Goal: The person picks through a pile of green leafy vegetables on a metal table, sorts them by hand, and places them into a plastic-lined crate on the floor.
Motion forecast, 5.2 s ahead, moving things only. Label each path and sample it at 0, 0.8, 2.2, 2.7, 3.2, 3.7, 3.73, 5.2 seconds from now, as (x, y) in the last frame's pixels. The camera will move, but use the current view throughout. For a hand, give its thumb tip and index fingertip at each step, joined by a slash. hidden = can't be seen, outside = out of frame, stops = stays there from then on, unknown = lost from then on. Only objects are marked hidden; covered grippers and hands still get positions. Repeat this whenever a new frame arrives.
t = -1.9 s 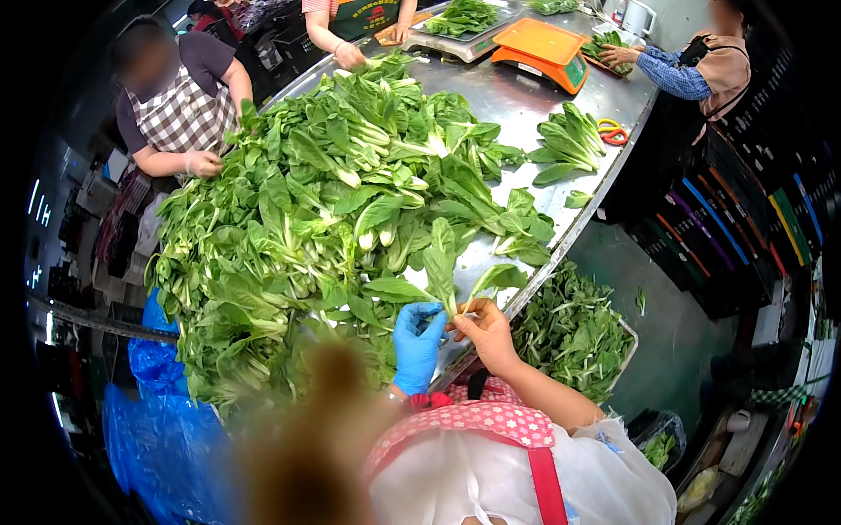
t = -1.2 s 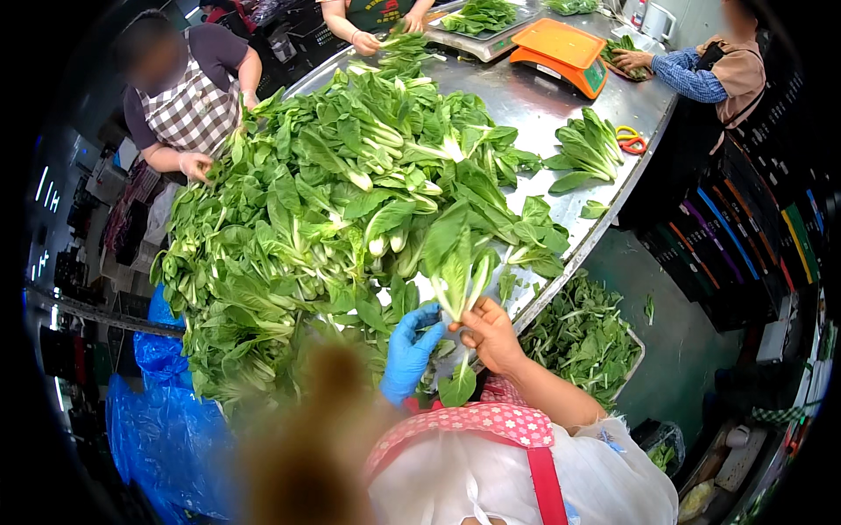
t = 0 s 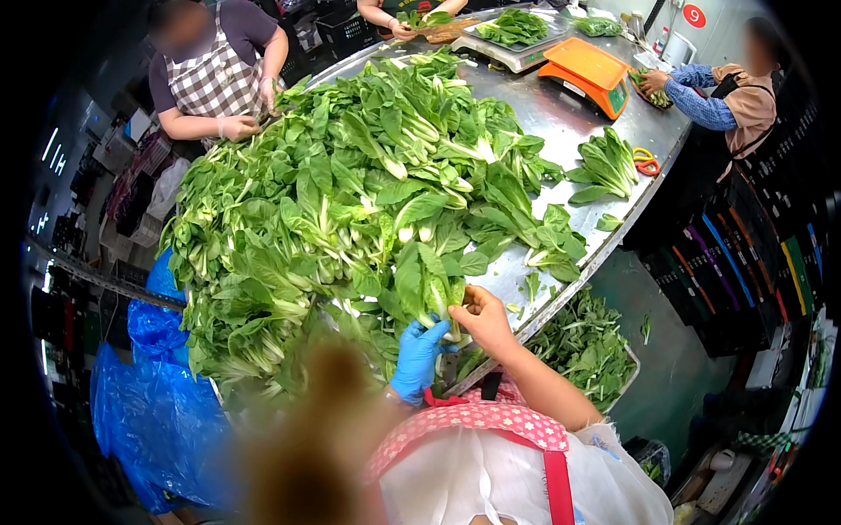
bunch of bok choy: (427, 286) (442, 287) (403, 301) (379, 301) (394, 293) (373, 308) (381, 307) (439, 286)
bok choy plant: (507, 210) (507, 210) (491, 230) (517, 227) (492, 252) (469, 260) (467, 260) (475, 266)
left hand: (442, 322)/(441, 317) (448, 322)/(450, 314) (448, 327)/(450, 306) (432, 307)/(430, 301) (447, 300)/(450, 294) (425, 312)/(434, 310) (434, 309)/(439, 305) (454, 327)/(447, 307)
right hand: (452, 307)/(454, 295) (469, 308)/(471, 291) (521, 252)/(528, 241) (500, 255)/(493, 260) (470, 304)/(466, 290) (460, 315)/(460, 309) (458, 318)/(459, 311) (463, 304)/(466, 305)

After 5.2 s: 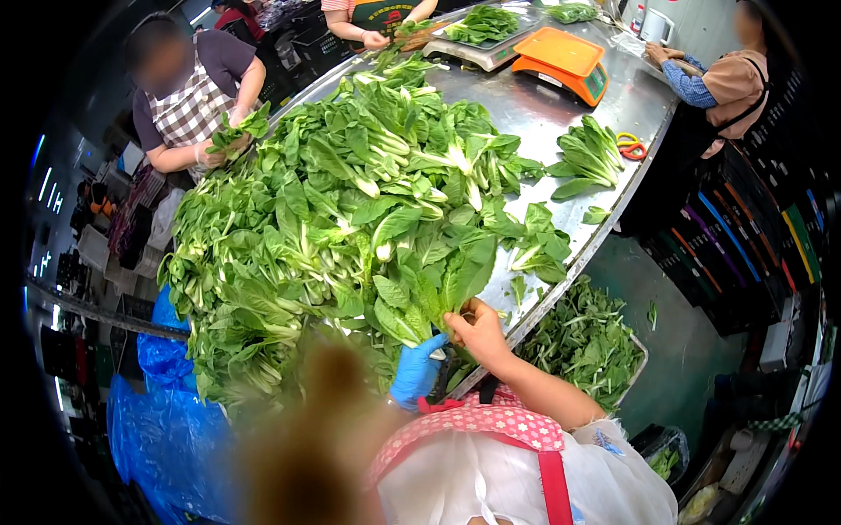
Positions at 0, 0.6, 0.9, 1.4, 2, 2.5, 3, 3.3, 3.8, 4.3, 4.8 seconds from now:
bunch of bok choy: (423, 299) (430, 297) (408, 305) (400, 297) (425, 300) (380, 319) (370, 314) (382, 317) stops
bok choy plant: hidden hidden (530, 242) (530, 242) (530, 242) (522, 253) (483, 267) (460, 273) (454, 286) (435, 292) (425, 297)
right hand: (447, 315)/(451, 315) (441, 321)/(449, 320) (450, 326)/(454, 311) (507, 291)/(506, 278) (451, 322)/(463, 324) (490, 292)/(512, 301) (472, 309)/(475, 310) (466, 321)/(472, 318) (500, 295)/(488, 309) (468, 315)/(473, 312) (467, 324)/(464, 322)

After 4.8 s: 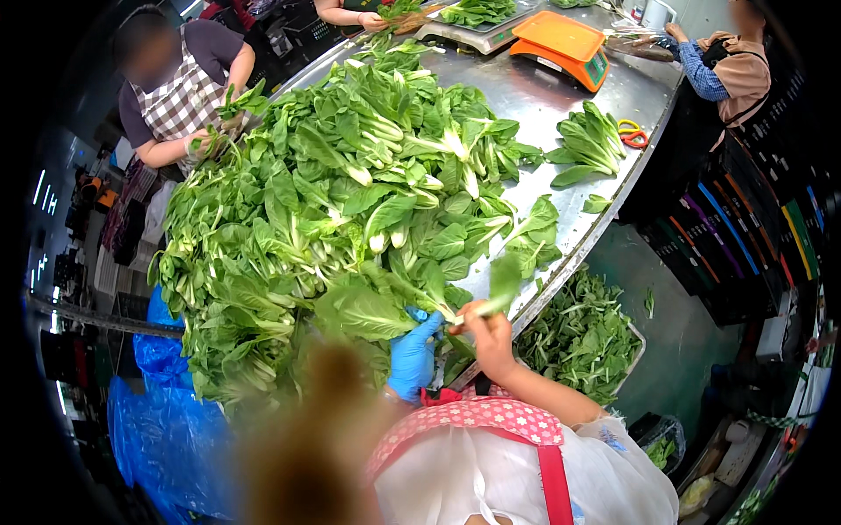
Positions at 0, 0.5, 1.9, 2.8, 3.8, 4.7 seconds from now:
bunch of bok choy: (371, 310) (360, 319) (379, 299) (373, 311) (353, 301) (373, 303)
bok choy plant: (420, 289) (399, 300) hidden hidden hidden hidden
left hand: (436, 320)/(435, 308) (431, 330)/(424, 319) (433, 328)/(429, 304) (442, 331)/(437, 321) (423, 317)/(409, 309) (427, 321)/(417, 312)
right hand: (464, 317)/(461, 315) (485, 286)/(481, 293) (487, 243)/(489, 243) (503, 282)/(501, 281) (454, 324)/(448, 322) (444, 327)/(445, 321)

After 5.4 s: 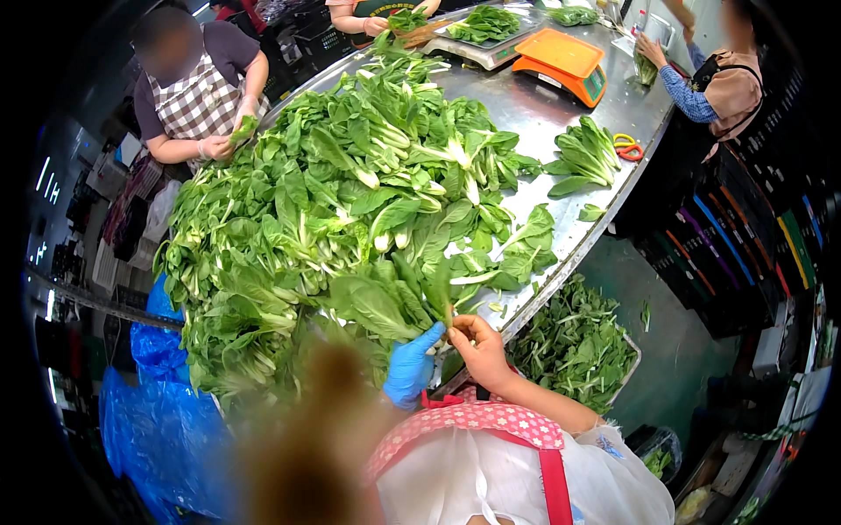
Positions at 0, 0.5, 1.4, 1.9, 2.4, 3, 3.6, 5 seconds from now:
bunch of bok choy: (394, 299) (470, 293) (640, 133) (589, 150) stops
left hand: (438, 325)/(432, 308) (470, 332)/(463, 310) (464, 325)/(452, 303) (467, 336)/(461, 319) (490, 320)/(486, 306) (520, 308)/(519, 292) (588, 210)/(601, 181) (594, 204)/(596, 180)
right hand: (451, 334)/(453, 323) (454, 327)/(458, 303) (634, 150)/(647, 140) (601, 169)/(612, 144) (610, 182)/(610, 182) (606, 179)/(606, 176) (605, 174)/(604, 171) (609, 187)/(609, 179)

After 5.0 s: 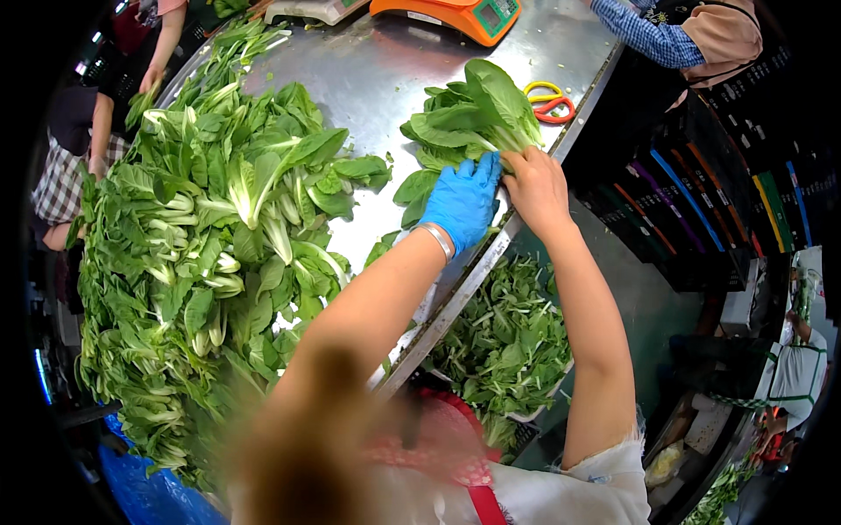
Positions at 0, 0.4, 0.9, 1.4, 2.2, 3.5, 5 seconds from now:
handful of loose green leaves: hidden hidden (324, 354) (324, 354) (246, 425) (520, 369) (508, 347)
left hand: (493, 201)/(495, 163) (495, 199)/(500, 159) (433, 210)/(453, 168) (190, 466)/(162, 460) (266, 450)/(247, 437) (494, 403)/(494, 380) (493, 344)/(505, 317)
right hand: (515, 174)/(514, 163) (531, 180)/(539, 180) (549, 313)/(556, 293) (350, 292)/(371, 226) (252, 450)/(243, 407) (515, 401)/(537, 385) (534, 347)/(545, 351)

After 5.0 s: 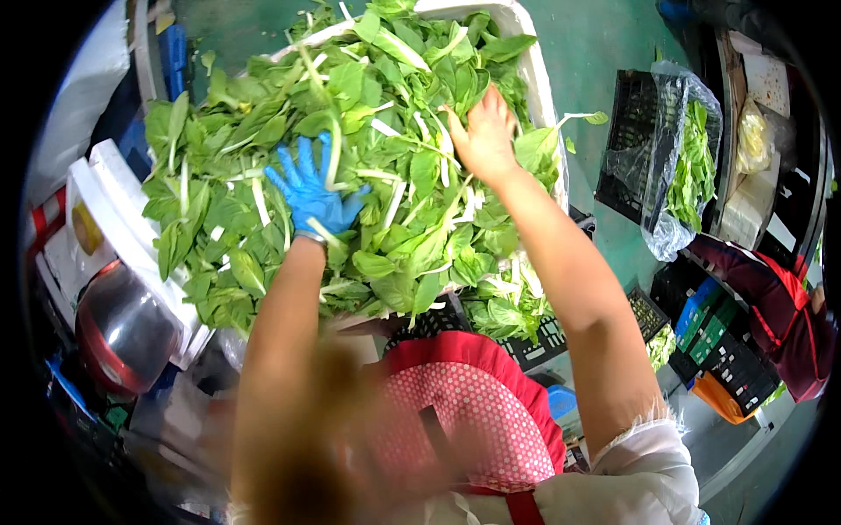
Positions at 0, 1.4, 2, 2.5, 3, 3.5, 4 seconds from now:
clear plastic crate liner: (552, 157) (573, 204) (539, 233) (532, 235) (518, 249) (518, 238) (524, 232)
left hand: (369, 187)/(322, 136) (262, 369)/(249, 366) (278, 326)/(287, 311) (281, 316)/(281, 306) (236, 339)/(234, 331) (284, 286)/(260, 277) (336, 268)/(340, 245)
right hand: (440, 114)/(476, 95) (578, 191)/(570, 188) (629, 199)/(621, 192) (595, 198)/(590, 206) (622, 179)/(620, 171) (561, 166)/(574, 140) (208, 273)/(198, 252)

